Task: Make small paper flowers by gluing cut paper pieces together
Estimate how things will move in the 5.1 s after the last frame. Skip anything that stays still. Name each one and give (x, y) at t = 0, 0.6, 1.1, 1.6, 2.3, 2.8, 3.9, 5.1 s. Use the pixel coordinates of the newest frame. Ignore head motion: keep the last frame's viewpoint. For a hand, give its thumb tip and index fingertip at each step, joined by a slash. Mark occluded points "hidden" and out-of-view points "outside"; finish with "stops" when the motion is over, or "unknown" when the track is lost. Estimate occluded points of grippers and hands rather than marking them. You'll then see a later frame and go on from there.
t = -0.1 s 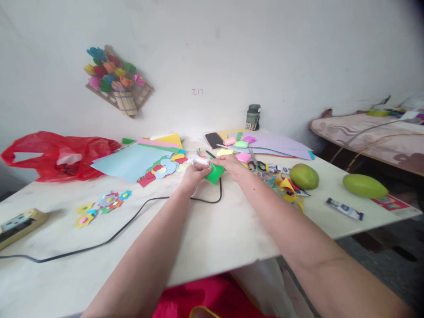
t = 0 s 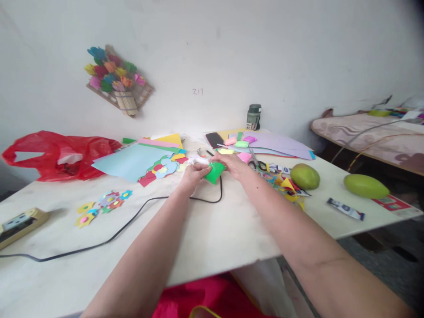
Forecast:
green clay packet: (214, 173) (226, 163) (232, 164) (223, 171) stops
left hand: (213, 168)/(212, 169) (211, 165)/(209, 166) (211, 167)/(208, 165) (206, 165)/(204, 164) (205, 165)/(203, 164) (204, 165)/(202, 164) (201, 163)/(199, 164) (201, 163)/(199, 163)
right hand: (213, 153)/(212, 160) (222, 151)/(227, 153) (231, 153)/(233, 150) (219, 157)/(219, 156) (214, 165)/(214, 160) (213, 157)/(214, 164) (214, 157)/(215, 162) (217, 156)/(221, 161)

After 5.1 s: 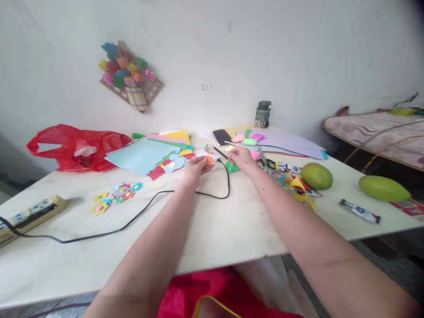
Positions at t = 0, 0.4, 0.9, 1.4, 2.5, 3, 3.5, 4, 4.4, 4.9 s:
right hand: (225, 152)/(229, 157) (227, 151)/(228, 159) (226, 151)/(228, 159) (224, 151)/(224, 160) (216, 162)/(211, 156) (216, 157)/(215, 160) (221, 151)/(221, 159) (234, 143)/(235, 152) (232, 162)/(235, 163) (235, 157)/(238, 163)

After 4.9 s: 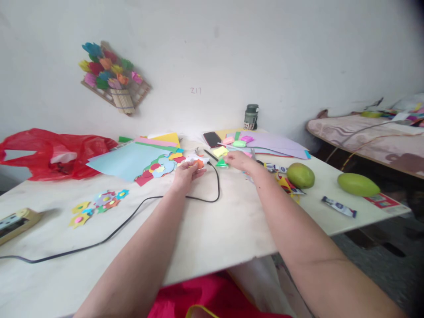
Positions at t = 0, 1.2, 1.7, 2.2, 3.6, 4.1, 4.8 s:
orange paper flower: (199, 164) (188, 161) (188, 161) (180, 161) (193, 163) stops
white hot glue gun: (198, 158) (198, 158) (198, 158) (191, 158) (209, 151) (209, 154) (209, 157)
left hand: (200, 163)/(197, 164) (188, 159)/(187, 161) (187, 161)/(187, 161) (181, 162)/(179, 162) (193, 167)/(192, 165) stops
right hand: (225, 160)/(227, 165) (207, 169)/(206, 171) (204, 168)/(204, 171) (201, 165)/(199, 159) (213, 162)/(218, 167) (213, 166)/(218, 171) (211, 167)/(220, 172)

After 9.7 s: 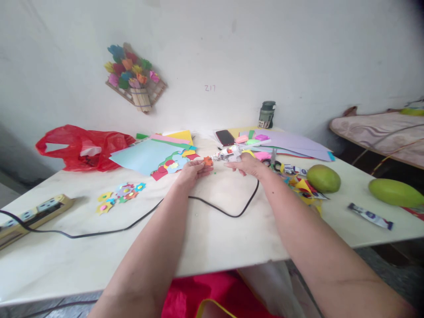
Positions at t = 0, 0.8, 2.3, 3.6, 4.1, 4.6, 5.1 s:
orange paper flower: (207, 162) (208, 162) (203, 159) (201, 155) (204, 157) (209, 159) (209, 159)
white hot glue gun: (230, 153) (229, 153) (233, 150) (212, 160) (212, 161) hidden hidden
left hand: (206, 163)/(208, 163) (206, 163)/(208, 162) (203, 161)/(202, 160) (201, 156)/(199, 158) (204, 158)/(203, 160) (208, 160)/(206, 161) (208, 160)/(208, 161)
right hand: (227, 165)/(233, 168) (226, 166)/(232, 168) (228, 159)/(231, 157) (212, 173)/(214, 173) (217, 165)/(216, 163) (216, 159)/(219, 162) (215, 159)/(218, 163)

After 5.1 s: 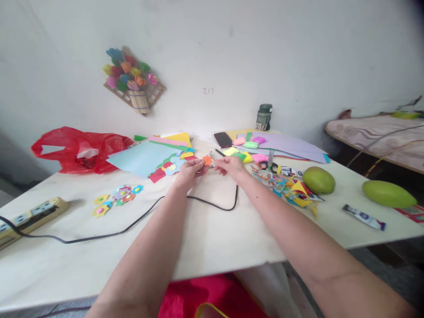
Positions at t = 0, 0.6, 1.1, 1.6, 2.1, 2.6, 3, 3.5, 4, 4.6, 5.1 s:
orange paper flower: (207, 161) (211, 164) (212, 164) (213, 165) (213, 163) (214, 165) stops
left hand: (206, 162)/(205, 164) (210, 164)/(207, 165) (211, 164)/(211, 164) (210, 164)/(211, 164) (209, 164)/(210, 164) (210, 165)/(213, 166) stops

